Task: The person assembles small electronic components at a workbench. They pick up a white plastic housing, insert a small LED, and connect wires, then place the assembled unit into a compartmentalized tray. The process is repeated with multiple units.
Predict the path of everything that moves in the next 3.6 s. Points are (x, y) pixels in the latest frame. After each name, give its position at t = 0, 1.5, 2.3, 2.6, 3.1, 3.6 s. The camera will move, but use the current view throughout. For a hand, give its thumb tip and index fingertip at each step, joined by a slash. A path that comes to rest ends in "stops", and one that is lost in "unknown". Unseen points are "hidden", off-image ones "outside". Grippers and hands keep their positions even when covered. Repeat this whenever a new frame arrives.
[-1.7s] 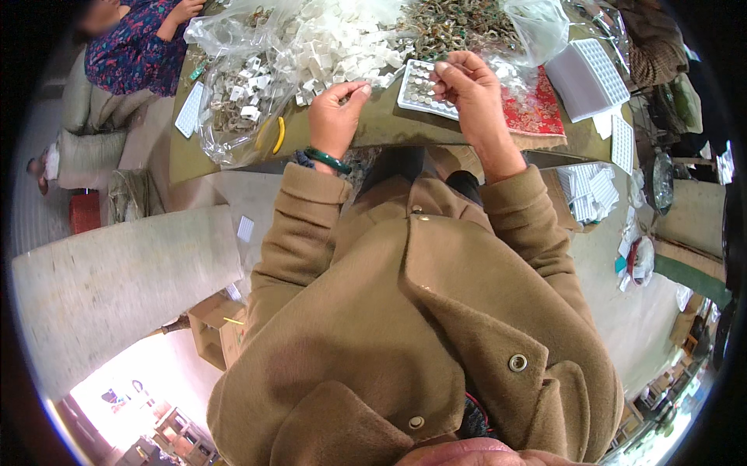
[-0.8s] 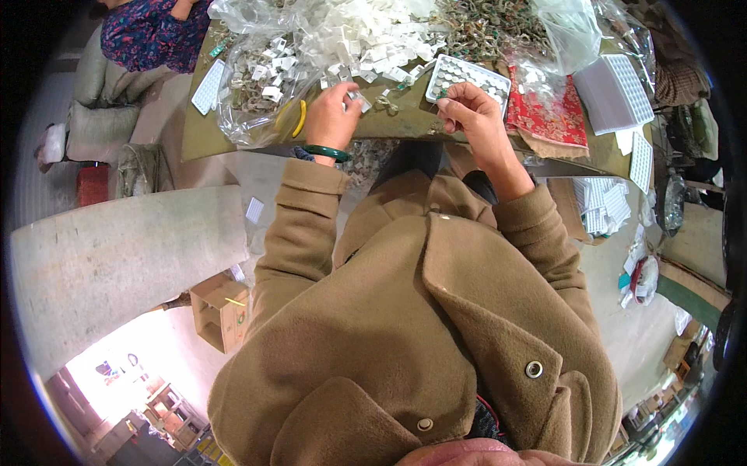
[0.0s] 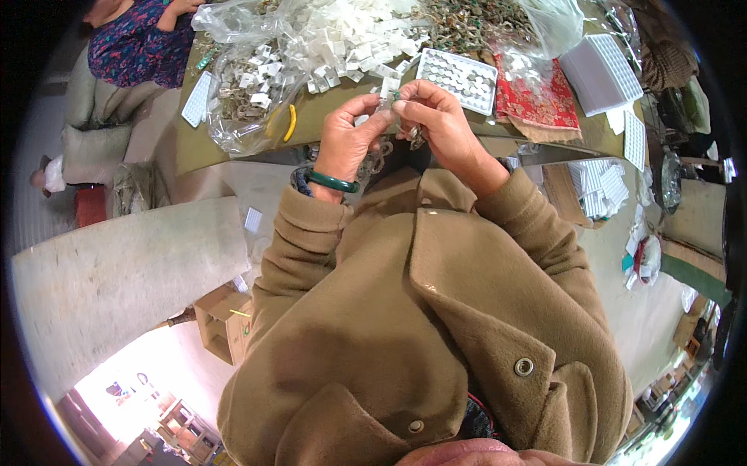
white plastic battery housing: (390, 91) (425, 78) (402, 91) (410, 93) (441, 108) (445, 116)
coiled LED wire with green circuit board: (410, 133) (408, 152) (423, 152) (429, 156) (442, 153) (439, 168)
left hand: (384, 111)/(383, 99) (420, 100)/(418, 87) (395, 91)/(399, 85) (394, 92)/(406, 89) (434, 115)/(442, 113) (446, 126)/(453, 123)
right hand: (401, 103)/(401, 102) (426, 99)/(425, 102) (442, 105)/(447, 99) (446, 103)/(448, 97) (500, 97)/(501, 93) (482, 96)/(482, 91)

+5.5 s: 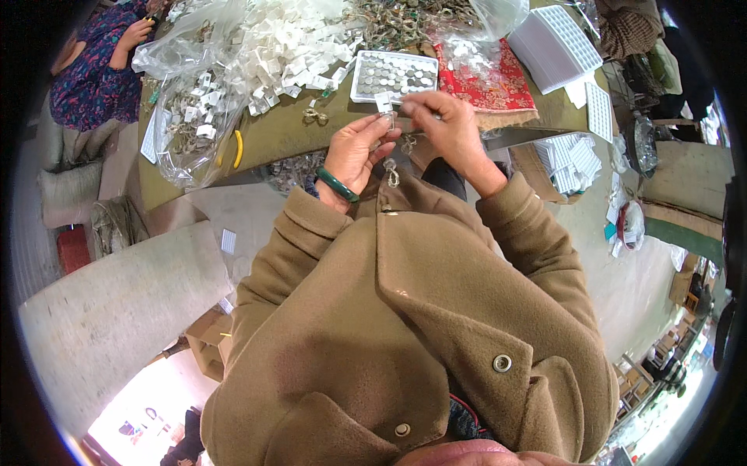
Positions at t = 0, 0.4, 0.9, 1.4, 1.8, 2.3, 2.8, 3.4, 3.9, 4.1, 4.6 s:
white plastic battery housing: (386, 110) (384, 107) (391, 110) (388, 119) (391, 106) (399, 115) (393, 116) (422, 131) (416, 123) (423, 124) (417, 117)
coiled LED wire with green circuit board: (392, 172) (384, 171) (389, 165) (386, 172) (395, 176) (403, 172) (409, 163) (423, 157) (403, 177) (407, 174) (407, 173)
silver button cell battery: hidden (398, 86) (391, 113) (387, 119) hidden hidden hidden hidden hidden hidden hidden
left hand: (384, 121)/(392, 117) (382, 112)/(390, 116) (390, 118)/(398, 114) (389, 122)/(391, 110) (383, 115)/(394, 109) (382, 119)/(397, 117) (375, 108)/(396, 117) (414, 131)/(428, 128) (411, 121)/(427, 127) (417, 121)/(432, 127) (409, 114)/(429, 122)
right hand: (411, 111)/(408, 103) (409, 90)/(407, 83) (404, 112)/(400, 105) (401, 118)/(399, 111) (399, 93)/(393, 100) (401, 99)/(383, 100) (396, 133)/(383, 103) (458, 120)/(452, 106) (477, 91)/(478, 87) (466, 101)/(468, 96) (478, 90)/(468, 87)

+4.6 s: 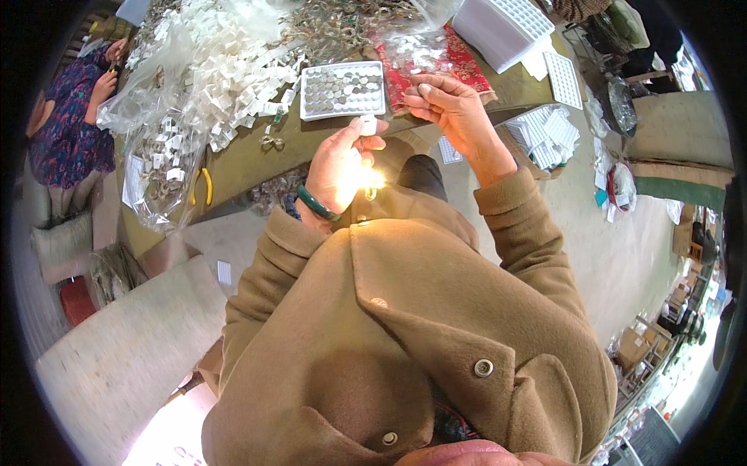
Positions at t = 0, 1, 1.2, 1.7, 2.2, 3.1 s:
white plastic battery housing: (368, 125) (338, 124) (338, 125) (335, 123) (340, 125) (343, 127)
coiled LED wire with green circuit board: (368, 182) (360, 183) (360, 183) (347, 182) (353, 182) (356, 184)
clear plastic pull tab: (411, 90) (344, 114) (344, 116) (345, 117) (347, 106) (351, 122)
left hand: (358, 123)/(382, 127) (319, 123)/(348, 119) (324, 124)/(347, 123) (322, 123)/(339, 128) (326, 120)/(342, 126) (331, 127)/(347, 133)
right hand: (425, 84)/(416, 83) (352, 111)/(346, 109) (350, 116)/(345, 113) (356, 120)/(352, 114) (360, 97)/(356, 97) (358, 127)/(358, 117)

